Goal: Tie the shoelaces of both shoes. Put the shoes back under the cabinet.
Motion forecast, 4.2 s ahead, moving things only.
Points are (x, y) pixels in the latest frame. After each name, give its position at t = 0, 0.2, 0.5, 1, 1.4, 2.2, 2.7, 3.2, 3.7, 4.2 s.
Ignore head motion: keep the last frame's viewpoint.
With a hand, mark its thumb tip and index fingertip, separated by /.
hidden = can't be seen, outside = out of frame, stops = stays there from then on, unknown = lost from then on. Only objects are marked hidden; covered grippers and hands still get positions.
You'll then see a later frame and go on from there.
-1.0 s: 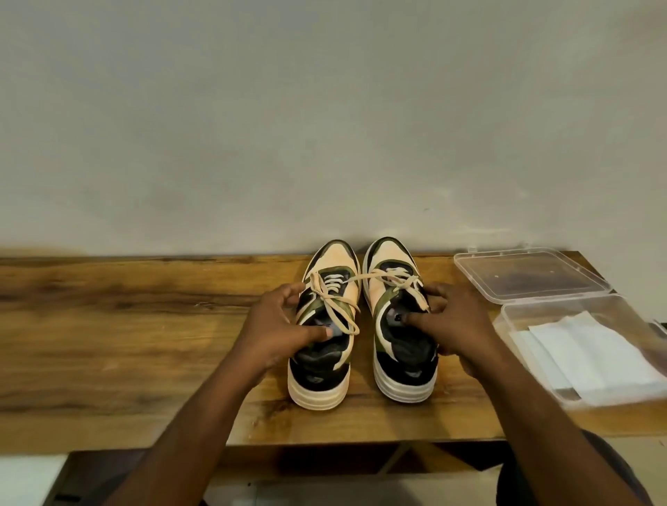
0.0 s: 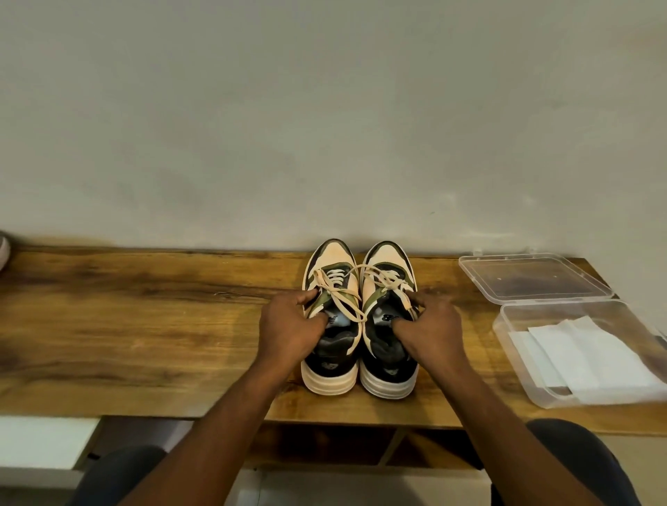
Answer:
cream, green and black sneaker: (331, 316) (332, 316) (333, 315) (332, 312) (332, 313) (313, 325) (281, 372) (207, 492) outside outside
cream, green and black sneaker: (388, 318) (388, 319) (388, 317) (388, 314) (387, 315) (371, 322) (348, 370) (304, 478) outside outside
left hand: (326, 314)/(314, 287) (327, 312)/(315, 288) (324, 310)/(316, 286) (325, 309)/(316, 285) (323, 308)/(316, 286) (311, 324)/(290, 295) (267, 359)/(261, 332) (177, 458)/(191, 428) outside outside
right hand: (396, 320)/(396, 292) (395, 321)/(393, 293) (396, 319)/(392, 295) (394, 319)/(391, 303) (394, 322)/(394, 313) (382, 325)/(373, 305) (363, 367)/(365, 330) (321, 457)/(318, 414) outside outside

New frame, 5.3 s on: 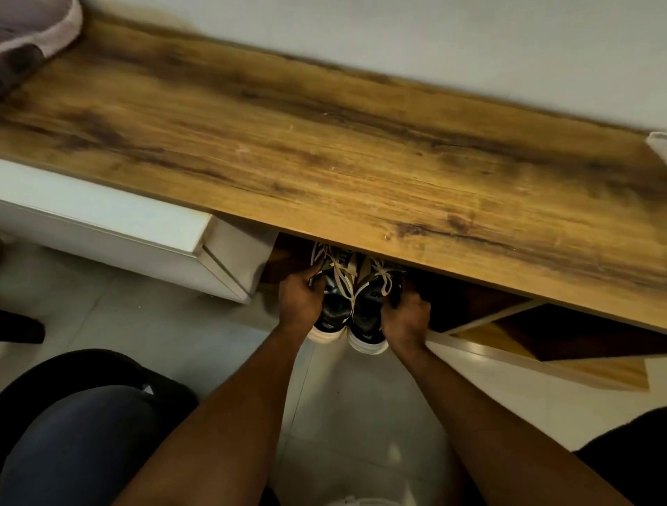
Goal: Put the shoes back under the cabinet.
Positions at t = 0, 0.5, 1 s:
cream, green and black sneaker: (333, 290) (342, 281) (347, 278)
cream, green and black sneaker: (373, 299) (374, 289) (371, 285)
left hand: (321, 278)/(321, 263) (334, 257)/(325, 254) (340, 257)/(332, 262)
right hand: (389, 294)/(396, 280) (396, 273)/(399, 274) (384, 273)/(394, 275)

